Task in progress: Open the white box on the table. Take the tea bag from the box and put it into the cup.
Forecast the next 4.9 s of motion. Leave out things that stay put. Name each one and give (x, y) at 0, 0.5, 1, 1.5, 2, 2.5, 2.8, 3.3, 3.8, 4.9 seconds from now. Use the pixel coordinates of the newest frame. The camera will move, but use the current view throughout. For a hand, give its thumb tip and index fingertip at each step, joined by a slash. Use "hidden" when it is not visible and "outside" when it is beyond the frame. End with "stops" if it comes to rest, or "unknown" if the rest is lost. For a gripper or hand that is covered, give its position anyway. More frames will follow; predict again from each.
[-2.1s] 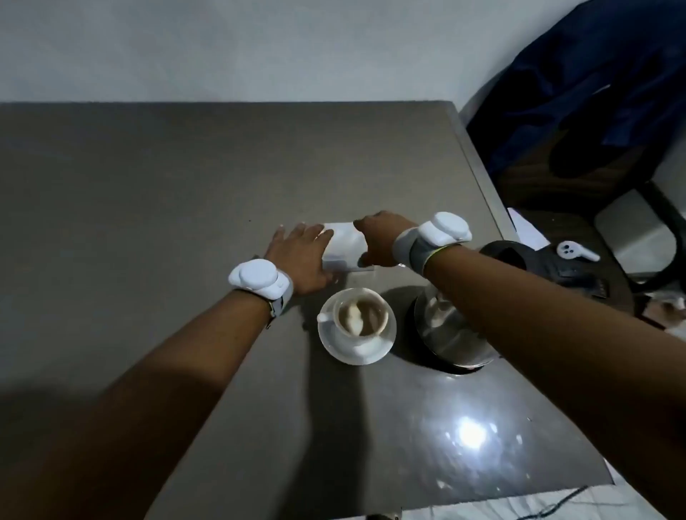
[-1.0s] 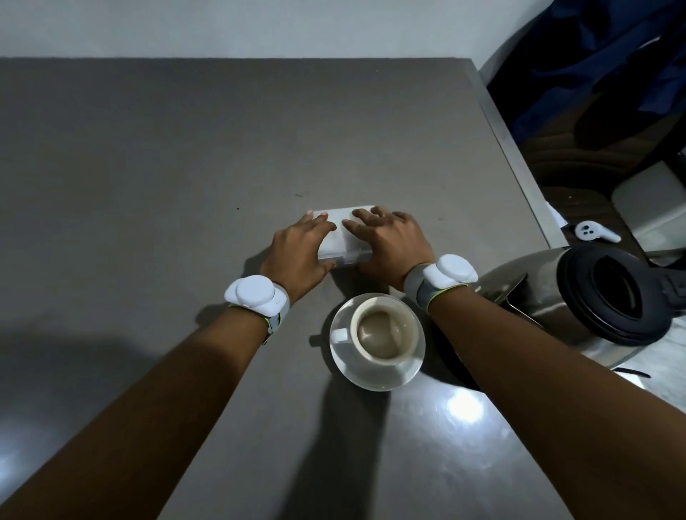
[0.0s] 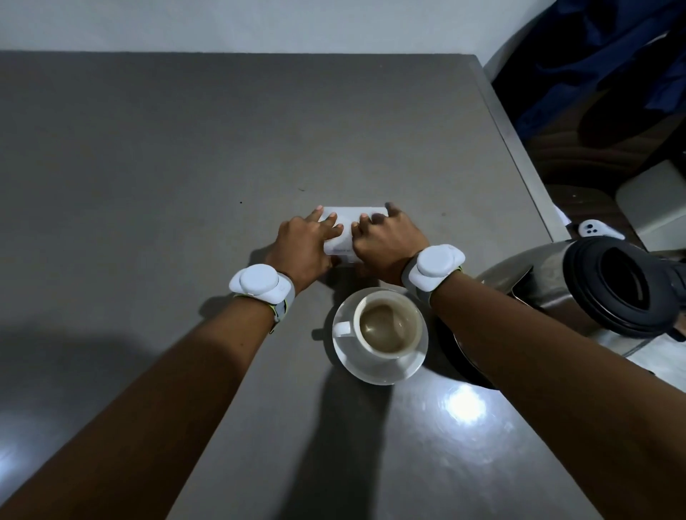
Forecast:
white plastic box with hinged lid: (347, 232) (346, 229) (340, 232) (350, 239) (351, 238) (356, 229) (355, 220) (355, 218) (356, 224) (356, 224)
left hand: (336, 258)/(336, 223) (333, 252)/(334, 221) (330, 258)/(331, 225) (340, 262)/(337, 229) (342, 255)/(336, 224) (339, 194)/(335, 187) (322, 175)/(322, 172) (322, 172)/(322, 178) (332, 206)/(318, 202) (322, 245)/(318, 252)
right hand: (361, 260)/(366, 231) (353, 255)/(356, 222) (338, 252)/(352, 247) (365, 262)/(353, 232) (373, 244)/(354, 222) (375, 189)/(370, 182) (381, 166)/(382, 164) (378, 171)/(398, 159) (383, 228)/(401, 232) (395, 224)/(403, 221)

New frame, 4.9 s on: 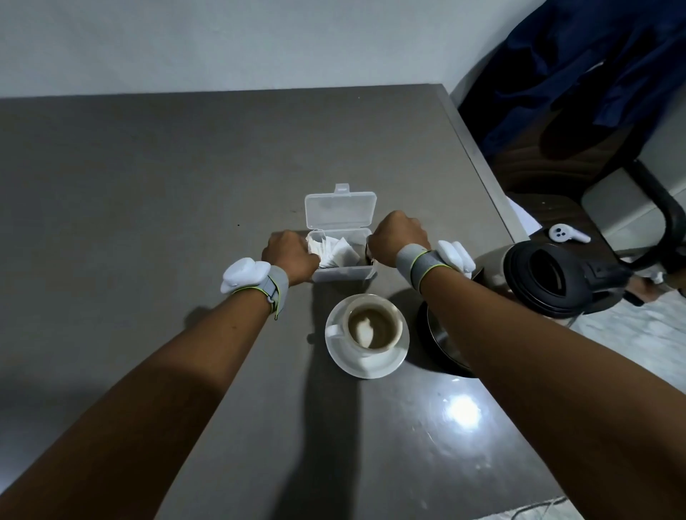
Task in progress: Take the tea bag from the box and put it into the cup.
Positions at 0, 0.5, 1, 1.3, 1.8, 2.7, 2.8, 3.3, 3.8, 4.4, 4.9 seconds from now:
tea bag: hidden (368, 258) (368, 320) (371, 324) (369, 330) (375, 320) stops
left hand: (312, 258)/(309, 264) (325, 257)/(319, 251) (328, 307)/(327, 307) (330, 319)/(329, 318) (359, 321)/(366, 309) (342, 318)/(347, 311) (338, 316)/(343, 310) (331, 311)/(337, 306) (339, 313)/(344, 308) (389, 339)/(391, 330) (418, 342)/(417, 335)
right hand: (374, 236)/(382, 234) (385, 237)/(380, 243) (374, 293)/(378, 289) (383, 308)/(385, 316) (391, 323)/(387, 320) (388, 304)/(385, 297) (388, 297)/(385, 288) (378, 287)/(368, 285) (379, 283)/(372, 279) (442, 295)/(428, 278) (514, 298)/(499, 282)

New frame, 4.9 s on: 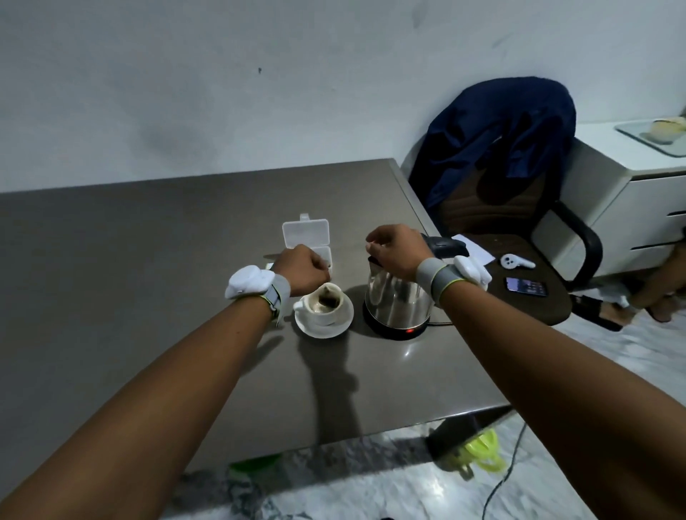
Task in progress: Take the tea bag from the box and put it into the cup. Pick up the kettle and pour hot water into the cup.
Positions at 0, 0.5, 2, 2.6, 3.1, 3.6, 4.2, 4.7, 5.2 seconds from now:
steel electric kettle with black lid and handle: (399, 289) (399, 289) (404, 279) (404, 279) (401, 277) (395, 273) (392, 273) (388, 270) (384, 271)
left hand: (326, 276)/(329, 276) (354, 290)/(351, 303) (342, 323)/(339, 336) (340, 325)/(339, 336) (334, 328)/(330, 339) (308, 320)/(297, 323) (304, 300)/(298, 301) stops
right hand: (369, 245)/(368, 242) (432, 235)/(431, 229) (453, 227)/(449, 247) (434, 228)/(438, 252) (421, 222)/(440, 252) (408, 217)/(431, 245) (394, 216)/(429, 238) (379, 215)/(416, 232) (370, 218)/(410, 232)

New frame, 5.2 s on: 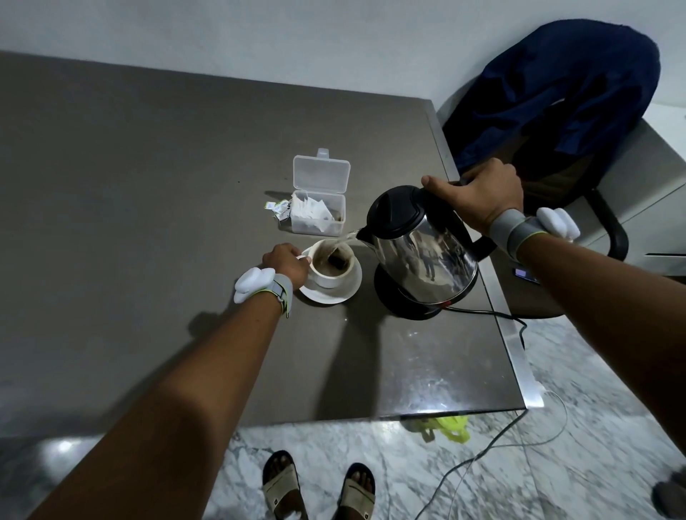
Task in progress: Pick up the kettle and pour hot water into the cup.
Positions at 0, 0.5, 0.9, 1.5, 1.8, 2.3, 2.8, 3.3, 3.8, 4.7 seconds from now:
steel electric kettle with black lid and handle: (420, 247) (423, 246) (422, 242) (422, 242) (421, 242) (422, 241) (420, 242) (420, 241) (419, 233) (417, 199)
left hand: (308, 256)/(301, 256) (308, 257)/(301, 256) (308, 256)/(300, 255) (309, 257)/(301, 256) (310, 257)/(301, 256) (309, 256)/(300, 256) (309, 256)/(301, 257) (309, 257)/(302, 259) (310, 255)/(298, 260) (316, 220)/(293, 234)
right hand: (420, 175)/(465, 204) (425, 173)/(469, 203) (425, 171)/(469, 199) (428, 169)/(471, 199) (424, 169)/(468, 198) (427, 168)/(469, 198) (424, 168)/(468, 196) (435, 166)/(474, 204) (450, 159)/(479, 203) (456, 134)/(464, 172)

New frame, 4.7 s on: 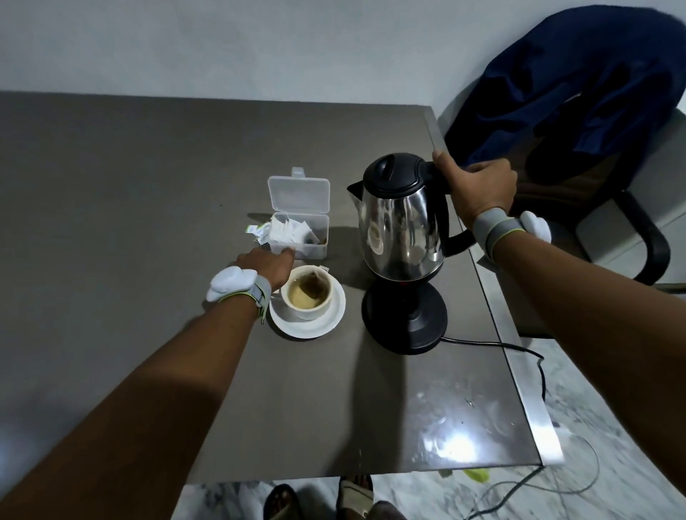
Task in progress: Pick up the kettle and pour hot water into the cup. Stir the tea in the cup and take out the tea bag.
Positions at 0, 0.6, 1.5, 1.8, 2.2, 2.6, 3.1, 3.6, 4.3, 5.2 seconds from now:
steel electric kettle with black lid and handle: (400, 219) (391, 211) (396, 216) (394, 216) (384, 216) stops
left hand: (291, 246)/(270, 260) (289, 240)/(265, 260) (296, 242)/(275, 261) (297, 250)/(273, 258) (290, 277)/(274, 286) (283, 282)/(279, 286) (282, 279)/(281, 288) stops
right hand: (434, 144)/(450, 186) (427, 142)/(435, 177) (447, 163)/(447, 197) (451, 169)/(452, 188) (410, 216)/(442, 204) (354, 250)/(360, 247) (324, 263)/(318, 263) (316, 266)/(315, 265) (319, 266)/(323, 274) (308, 273)/(322, 278)

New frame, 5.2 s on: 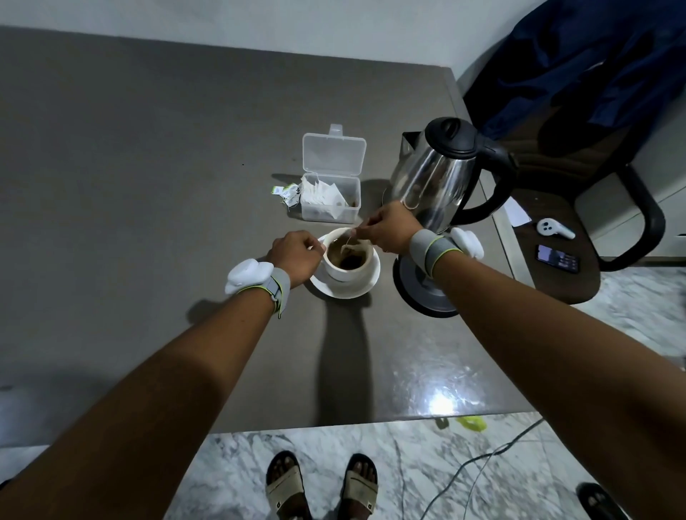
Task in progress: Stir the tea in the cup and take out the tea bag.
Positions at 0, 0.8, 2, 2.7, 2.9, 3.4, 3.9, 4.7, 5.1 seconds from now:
tea bag: (352, 255) (344, 250) (349, 249) (342, 252) (346, 248) (349, 249) (348, 246) stops
right hand: (350, 234)/(363, 240) (343, 236)/(352, 240) (354, 224)/(365, 229) (348, 236)/(355, 240) (352, 226)/(361, 233) (352, 238)/(358, 242) (354, 230)/(362, 237) (360, 220)/(366, 228) (357, 220)/(367, 229)

